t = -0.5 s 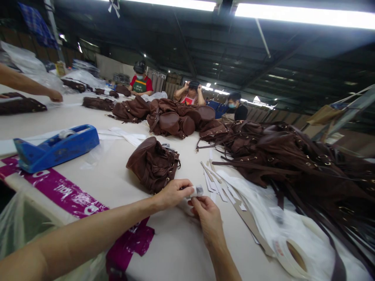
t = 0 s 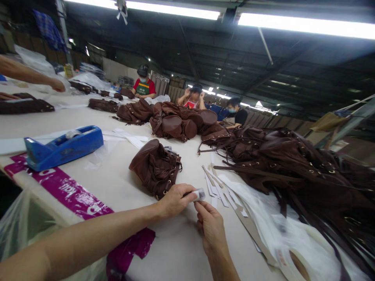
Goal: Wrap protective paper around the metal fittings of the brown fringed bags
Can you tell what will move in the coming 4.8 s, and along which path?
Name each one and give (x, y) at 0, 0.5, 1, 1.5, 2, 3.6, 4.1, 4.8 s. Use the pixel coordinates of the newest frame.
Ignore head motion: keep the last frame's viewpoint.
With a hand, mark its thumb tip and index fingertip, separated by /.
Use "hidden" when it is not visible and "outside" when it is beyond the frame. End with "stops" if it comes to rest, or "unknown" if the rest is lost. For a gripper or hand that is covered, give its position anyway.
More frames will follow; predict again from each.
brown fringed bag: (155, 168) (155, 168) (155, 168) (155, 168) (155, 168) (149, 157) (144, 157) (154, 161)
paper-wrapped strap coil: (197, 195) (199, 196) (200, 192) (196, 193) (197, 196) (106, 175) stops
left hand: (197, 195)/(199, 200) (198, 205)/(192, 190) (190, 198)/(197, 196) (189, 190)/(189, 197) (199, 217)/(205, 208) (141, 171)/(143, 159) (130, 185)/(132, 188) (153, 182)/(157, 183)
right hand: (195, 201)/(196, 204) (203, 204)/(202, 209) (203, 199)/(200, 208) (199, 199)/(198, 207) unknown

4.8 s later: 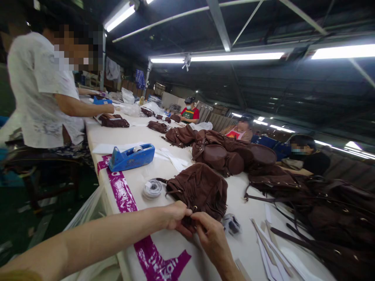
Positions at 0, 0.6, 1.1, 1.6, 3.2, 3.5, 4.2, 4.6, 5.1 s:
white protective paper sheet: hidden hidden hidden hidden (176, 241) (171, 234) (181, 231) (181, 223) (174, 220)
left hand: (191, 214)/(196, 217) (193, 213)/(193, 215) (190, 219)/(187, 218) (188, 218)/(190, 221) (196, 201)/(189, 202) (191, 204)/(186, 205) (190, 205)/(186, 206) (187, 207)/(185, 204) (181, 205)/(181, 204)
right hand: (200, 219)/(191, 215) (204, 181)/(201, 183) (203, 214)/(199, 216) (135, 257)/(128, 263) (183, 241)/(185, 234) (178, 225)/(182, 226) (183, 244)/(192, 237) (182, 227)/(186, 219) (178, 225)/(181, 220)

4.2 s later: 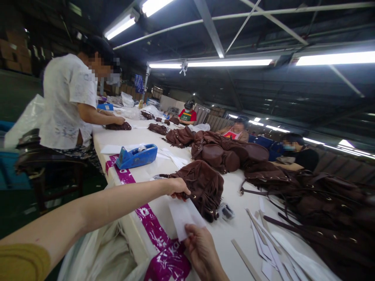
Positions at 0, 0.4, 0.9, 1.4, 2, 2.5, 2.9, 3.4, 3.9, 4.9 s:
white protective paper sheet: (185, 216) (184, 210) (178, 207) (175, 207) (175, 207) (177, 208) (177, 208) (184, 204) (179, 216) (184, 219)
left hand: (191, 196)/(187, 197) (189, 197)/(187, 195) (184, 196)/(183, 195) (186, 194)/(181, 193) (180, 194)/(181, 195) (181, 197)/(182, 196) (182, 200)/(184, 199) (183, 202)/(184, 192) (180, 209)/(181, 200) (190, 207)/(186, 207)
right hand: (187, 225)/(194, 221) (185, 213)/(188, 207) (182, 211)/(184, 207) (185, 199)/(182, 198) (188, 200)/(184, 200) (186, 200)/(185, 202) (186, 198)/(184, 202) (188, 200)/(186, 206) (186, 201)/(187, 209) (187, 206)/(190, 210)

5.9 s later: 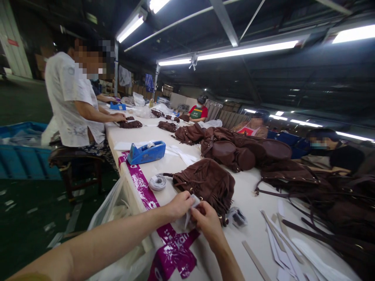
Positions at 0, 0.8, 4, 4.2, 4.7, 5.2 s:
white protective paper sheet: (191, 208) (186, 211) (203, 204) (205, 208) (203, 208) (200, 212)
left hand: (193, 201)/(191, 203) (197, 203)/(195, 203) (201, 213)/(200, 212) (203, 217)/(202, 214) (206, 219)/(202, 214) (208, 212)/(208, 215)

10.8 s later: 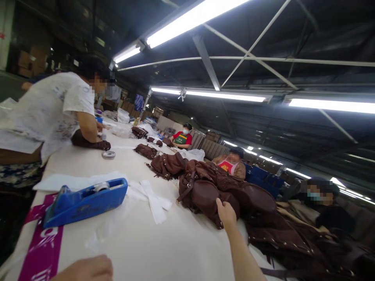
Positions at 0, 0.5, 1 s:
brown fringed bag: (206, 198) (194, 230) outside
right hand: (218, 198)/(218, 204) (191, 247)/(190, 235) outside

